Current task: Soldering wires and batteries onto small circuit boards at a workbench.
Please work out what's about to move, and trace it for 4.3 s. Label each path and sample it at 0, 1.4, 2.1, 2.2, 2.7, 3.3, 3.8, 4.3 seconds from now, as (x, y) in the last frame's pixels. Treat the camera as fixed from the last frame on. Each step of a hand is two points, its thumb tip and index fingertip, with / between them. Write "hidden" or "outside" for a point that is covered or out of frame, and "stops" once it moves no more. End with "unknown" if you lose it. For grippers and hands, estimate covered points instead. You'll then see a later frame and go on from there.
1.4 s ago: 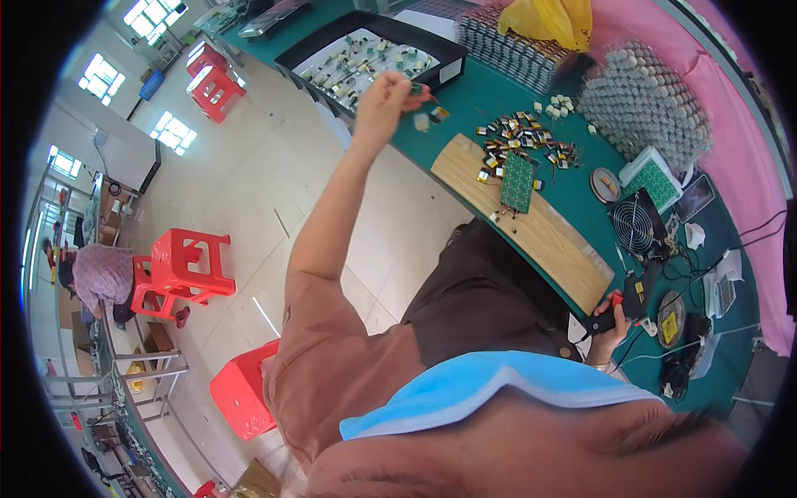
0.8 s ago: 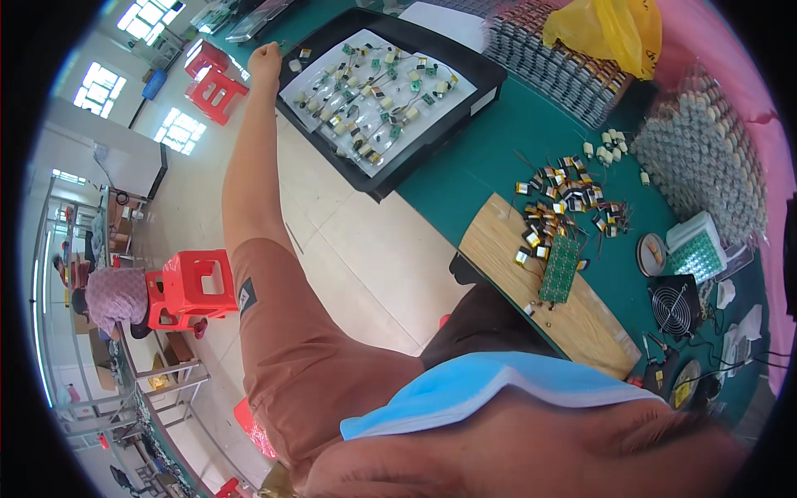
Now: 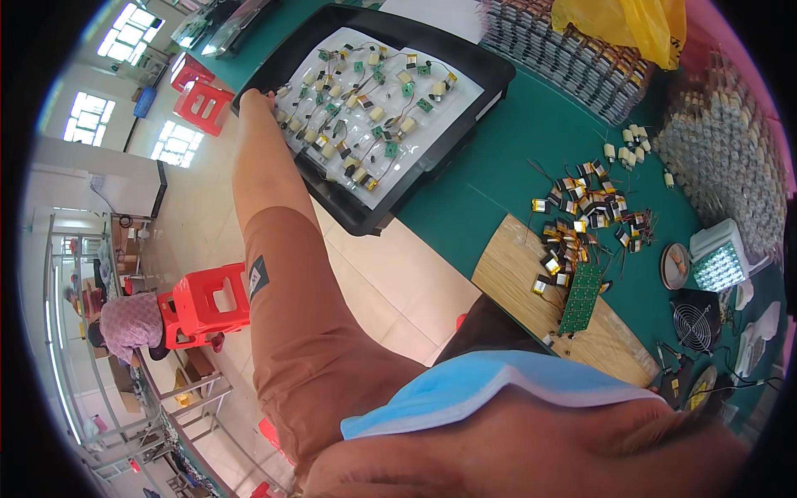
black soldering gun: (674, 383) (658, 395) (654, 394) (653, 396) (642, 401) (642, 389) (676, 398) (670, 388)
green circuit board panel: (580, 298) (580, 298) (584, 305) (573, 292) (558, 279) (602, 327) stops
small circuit board with wired battery: (605, 286) (605, 286) (605, 286) (605, 286) (605, 286) (582, 254) (641, 316) (615, 357)
left hand: (245, 100)/(254, 98) (607, 224)/(612, 217) (565, 275)/(566, 243) (559, 283)/(541, 250) (538, 260)/(522, 234) (592, 223)/(593, 217) (647, 294)/(648, 286) (624, 353)/(627, 346)
right hand: (654, 404)/(653, 389) (641, 410)/(643, 388) (637, 412)/(637, 390) (635, 415)/(634, 397) (625, 427)/(648, 403) (624, 418)/(647, 397) (650, 420)/(661, 394) (649, 412)/(653, 383)

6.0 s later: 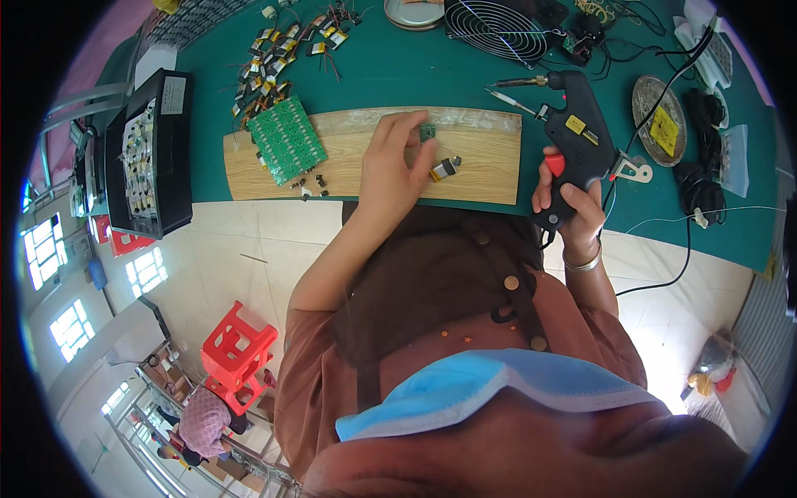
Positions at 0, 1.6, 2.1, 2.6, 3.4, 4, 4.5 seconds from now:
black soldering gun: (578, 134) (573, 136) (574, 134) (576, 132) (558, 141) (569, 147) (546, 171)
small circuit board with wired battery: (435, 153) (454, 112) (457, 110) (453, 115) stops
left hand: (430, 143)/(428, 116) (430, 123)/(426, 115) (436, 136)/(432, 127) (372, 69)/(373, 61) outside (417, 168)/(413, 146) (424, 151)/(422, 142)
right hand: (567, 188)/(546, 147) (566, 192)/(543, 153) (566, 192)/(543, 151) (567, 192)/(545, 150) (552, 197)/(532, 156) (556, 204)/(538, 163) (532, 227)/(522, 191)

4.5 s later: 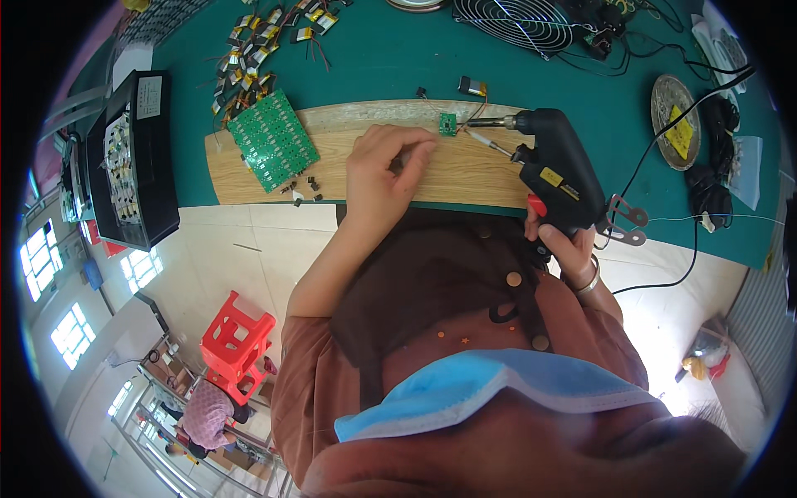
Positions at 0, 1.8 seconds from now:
black soldering gun: (559, 172) (535, 186)
right hand: (542, 232)/(532, 191) (514, 231)/(512, 204)

